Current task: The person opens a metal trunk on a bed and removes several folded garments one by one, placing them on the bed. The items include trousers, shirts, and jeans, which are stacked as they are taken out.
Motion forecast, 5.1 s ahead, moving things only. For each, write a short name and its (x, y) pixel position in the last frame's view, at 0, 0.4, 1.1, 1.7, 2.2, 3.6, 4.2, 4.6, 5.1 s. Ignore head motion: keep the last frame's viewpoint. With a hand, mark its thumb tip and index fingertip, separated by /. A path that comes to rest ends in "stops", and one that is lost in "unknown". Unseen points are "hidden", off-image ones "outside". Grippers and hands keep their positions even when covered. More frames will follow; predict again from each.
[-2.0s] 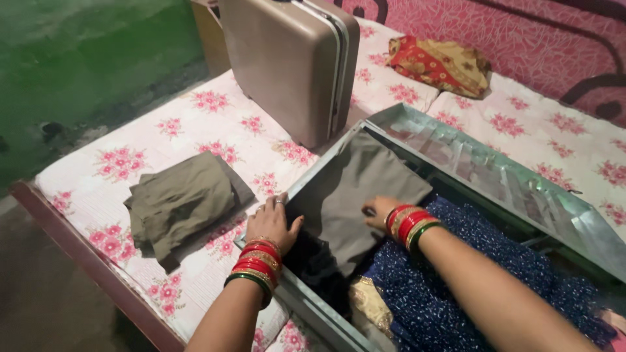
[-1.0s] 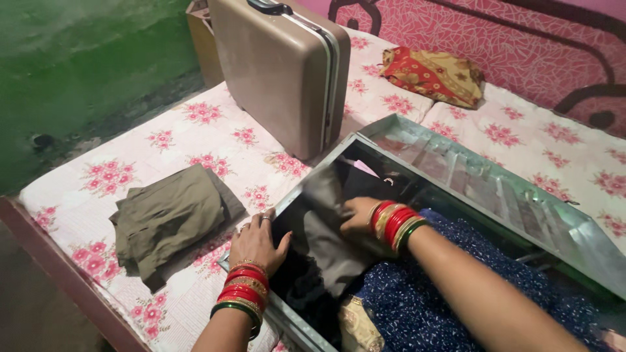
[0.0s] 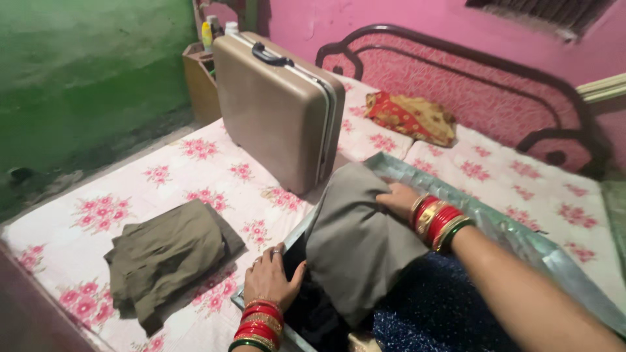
grey folded trousers: (357, 240) (341, 189) (169, 211) (147, 239) (159, 254) stops
black folded trousers: hidden hidden hidden hidden hidden (340, 248) (343, 253) (338, 253) (352, 242)
left hand: (304, 264)/(278, 244) (294, 234)/(283, 228) (91, 229)/(125, 230) (111, 247)/(81, 257) (174, 240)/(158, 235) (299, 281)/(292, 253) (301, 280)/(293, 256) stops
right hand: (377, 199)/(381, 202) (361, 142)/(362, 153) (236, 166)/(232, 169) (215, 192)/(221, 181) (214, 213)/(214, 208) (371, 239)/(393, 219) (361, 235)/(366, 219) (357, 244)/(353, 222) (384, 220)/(389, 213)

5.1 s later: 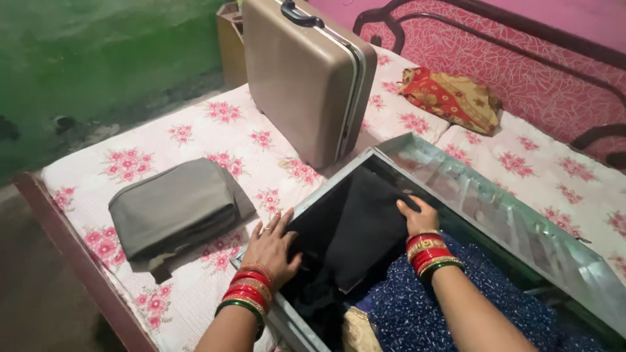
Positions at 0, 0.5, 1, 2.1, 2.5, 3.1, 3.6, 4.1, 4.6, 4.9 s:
black folded trousers: (360, 225) (335, 195) (221, 155) (154, 197) (152, 205) stops
light pink folded shirt: (379, 187) (379, 187) (379, 187) (379, 187) (379, 187) (379, 187) (379, 187) (379, 187) (353, 221) (355, 223)
left hand: (300, 260)/(294, 236) (307, 228)/(284, 198) (208, 155)/(219, 162) (143, 186)/(139, 171) (144, 176)/(147, 168) (234, 179)/(231, 168) (308, 231)/(298, 188) (316, 259)/(313, 209) (312, 259)/(303, 220) (312, 261)/(302, 224)
right hand: (398, 206)/(405, 199) (370, 152)/(367, 140) (260, 90)/(267, 80) (214, 201)/(215, 189) (222, 196)/(220, 182) (309, 190)/(306, 171) (395, 236)/(403, 222) (389, 240)/(400, 235) (368, 218)/(376, 227) (364, 219)/(370, 222)

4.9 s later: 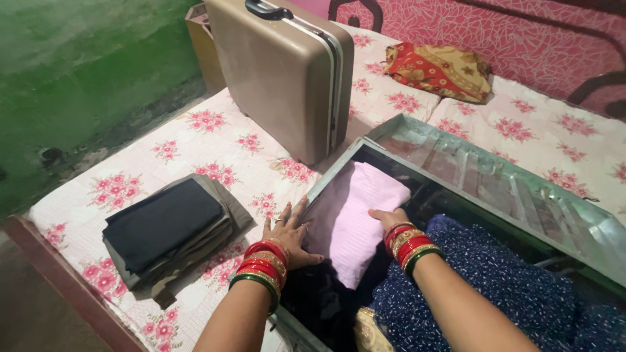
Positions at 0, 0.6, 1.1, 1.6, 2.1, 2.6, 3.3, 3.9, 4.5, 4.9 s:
light pink folded shirt: (360, 220) (367, 199) (248, 154) (175, 163) (159, 172) (170, 221) (153, 219) stops
left hand: (321, 263)/(306, 225) (327, 234)/(311, 212) (210, 180)/(247, 186) (137, 191)/(194, 195) (127, 197)/(133, 194) (155, 234)/(125, 236) (176, 199)/(158, 190) (239, 209)/(227, 201) (293, 226)/(278, 217) (295, 239)/(275, 215)
right hand: (369, 210)/(376, 211) (394, 172)/(401, 167) (267, 122)/(283, 117) (187, 135)/(206, 130) (193, 172)/(203, 159) (209, 213)/(220, 200) (211, 209)/(219, 203) (290, 198)/(294, 190) (348, 241)/(350, 229) (383, 235)/(385, 220)

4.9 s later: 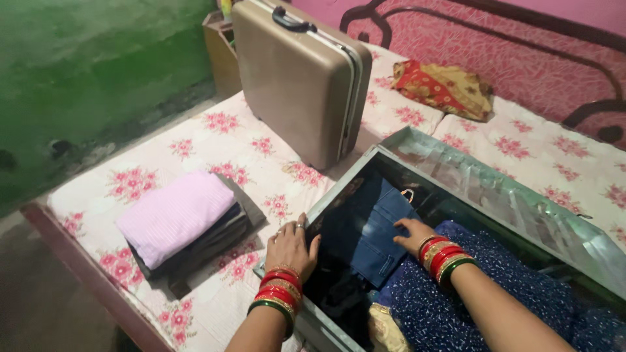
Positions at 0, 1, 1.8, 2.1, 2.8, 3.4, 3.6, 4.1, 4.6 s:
blue folded jeans: (374, 230) (372, 220) (359, 236) (363, 237) (346, 176) (161, 158) (144, 177) (161, 201) (161, 215)
left hand: (319, 237)/(300, 214) (323, 234)/(303, 207) (325, 237)/(300, 214) (325, 238)/(303, 217) (320, 206)/(274, 160) (174, 160)/(163, 144) (155, 179)/(149, 166) (158, 197)/(164, 186) (160, 194)/(156, 177)
right hand: (396, 239)/(397, 225) (381, 208)/(404, 186) (365, 240)/(374, 215) (375, 227)/(386, 209) (388, 148)/(388, 129) (197, 125)/(200, 98) (190, 140)/(188, 114) (195, 172)/(207, 153) (209, 183)/(219, 172)

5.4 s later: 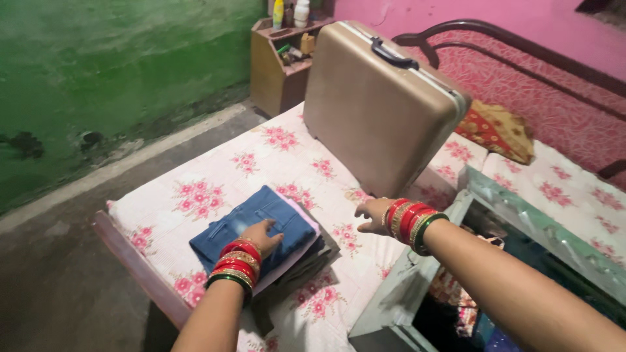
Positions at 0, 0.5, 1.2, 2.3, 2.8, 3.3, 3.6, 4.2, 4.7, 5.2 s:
orange and white patterned garment: (458, 293) (458, 293) (458, 293) (452, 267) (458, 271) (468, 273) (498, 275) (489, 274) (377, 241) (295, 214)
left hand: (282, 236)/(272, 221) (383, 249)/(371, 234) (431, 294)/(418, 264) (436, 299)/(414, 274) (434, 304)/(410, 281) (437, 313)/(416, 285) (448, 314)/(424, 270) (415, 218)/(444, 227) (348, 224)/(337, 202) (271, 207)/(272, 196)
right hand: (360, 229)/(359, 215) (451, 244)/(448, 227) (489, 319)/(487, 297) (457, 247)/(465, 245) (445, 249)/(442, 245) (467, 264)/(461, 258) (517, 256)/(506, 248) (509, 206)/(496, 193) (391, 170)/(404, 157) (321, 197)/(339, 171)

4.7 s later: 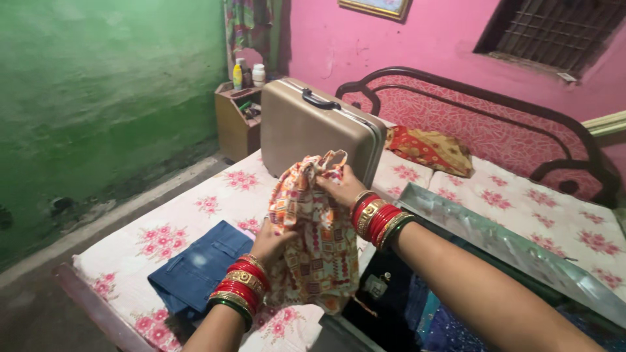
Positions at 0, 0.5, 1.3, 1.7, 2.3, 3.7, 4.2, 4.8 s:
orange and white patterned garment: (313, 235) (248, 225) (217, 253) (210, 258) (203, 253) stops
dark denim jeans with tag: (383, 291) (383, 291) (383, 291) (383, 291) (383, 291) (383, 291) (383, 291) (388, 277)
left hand: (295, 230)/(286, 214) (229, 224)/(230, 215) (206, 229)/(210, 224) (222, 250)/(220, 227) (246, 233)/(235, 216) (364, 269)/(350, 252) stops
right hand: (319, 178)/(332, 169) (268, 208)/(286, 188) (247, 242)/(247, 240) (270, 252)/(271, 241) (286, 254)/(285, 239) (403, 276)/(403, 262) (397, 279)/(418, 266) (404, 265)/(399, 273)

